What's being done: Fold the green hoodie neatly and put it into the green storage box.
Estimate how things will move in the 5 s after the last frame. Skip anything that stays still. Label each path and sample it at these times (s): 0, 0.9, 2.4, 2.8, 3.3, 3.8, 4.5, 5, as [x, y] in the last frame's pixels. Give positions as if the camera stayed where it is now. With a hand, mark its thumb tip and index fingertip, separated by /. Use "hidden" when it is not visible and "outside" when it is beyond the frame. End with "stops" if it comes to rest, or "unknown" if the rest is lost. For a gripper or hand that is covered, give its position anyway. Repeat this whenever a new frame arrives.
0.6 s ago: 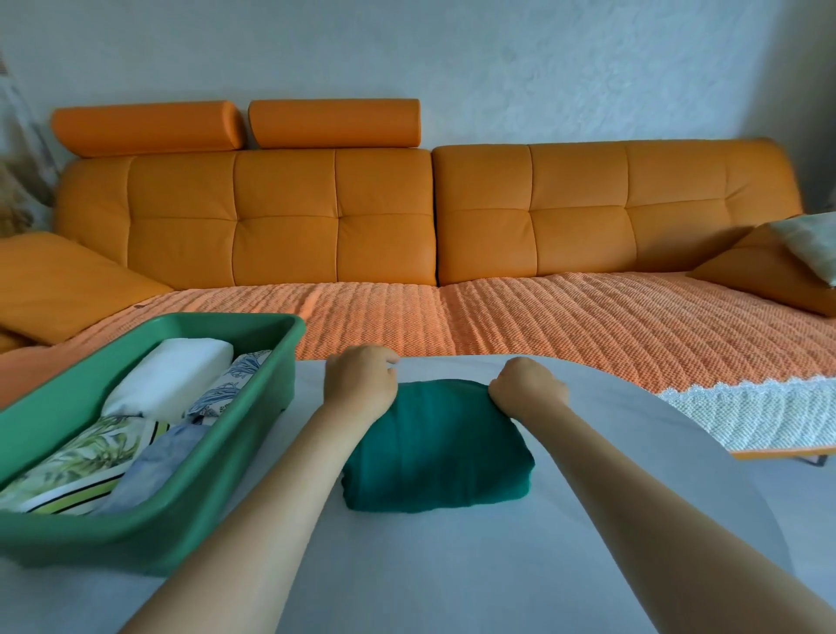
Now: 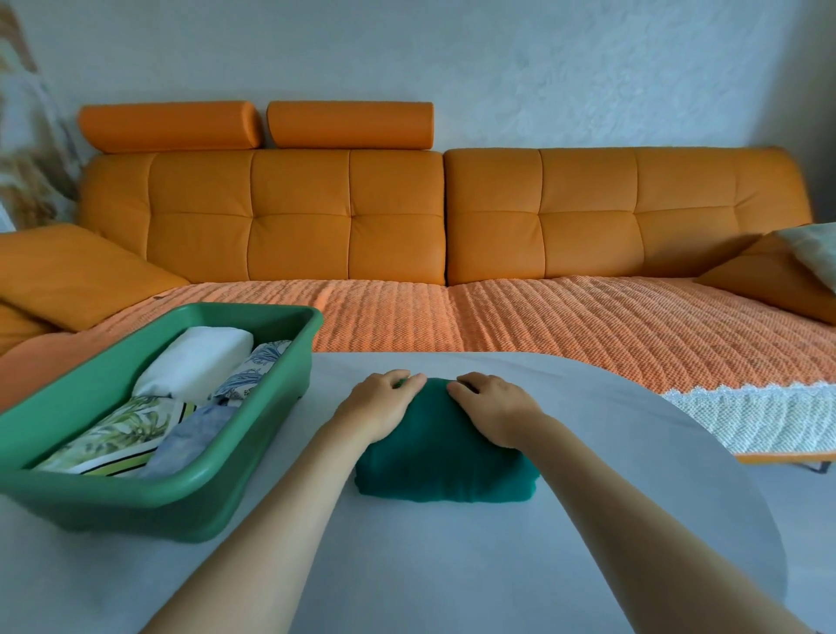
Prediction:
folded green hoodie: [444, 444] [433, 462] [136, 320] [150, 367] [153, 311] [164, 372] [177, 393] [162, 384]
left hand: [420, 373]/[414, 378] [405, 404]/[365, 387] [87, 256]/[80, 241] [111, 311]/[108, 299] [105, 257]/[125, 270] [140, 316]/[145, 290] [173, 339]/[184, 315] [124, 348]/[113, 333]
right hand: [451, 379]/[458, 379] [431, 409]/[471, 407] [139, 265]/[219, 250] [168, 333]/[241, 321] [161, 272]/[243, 256] [173, 335]/[212, 286] [160, 361]/[202, 321] [163, 360]/[197, 321]

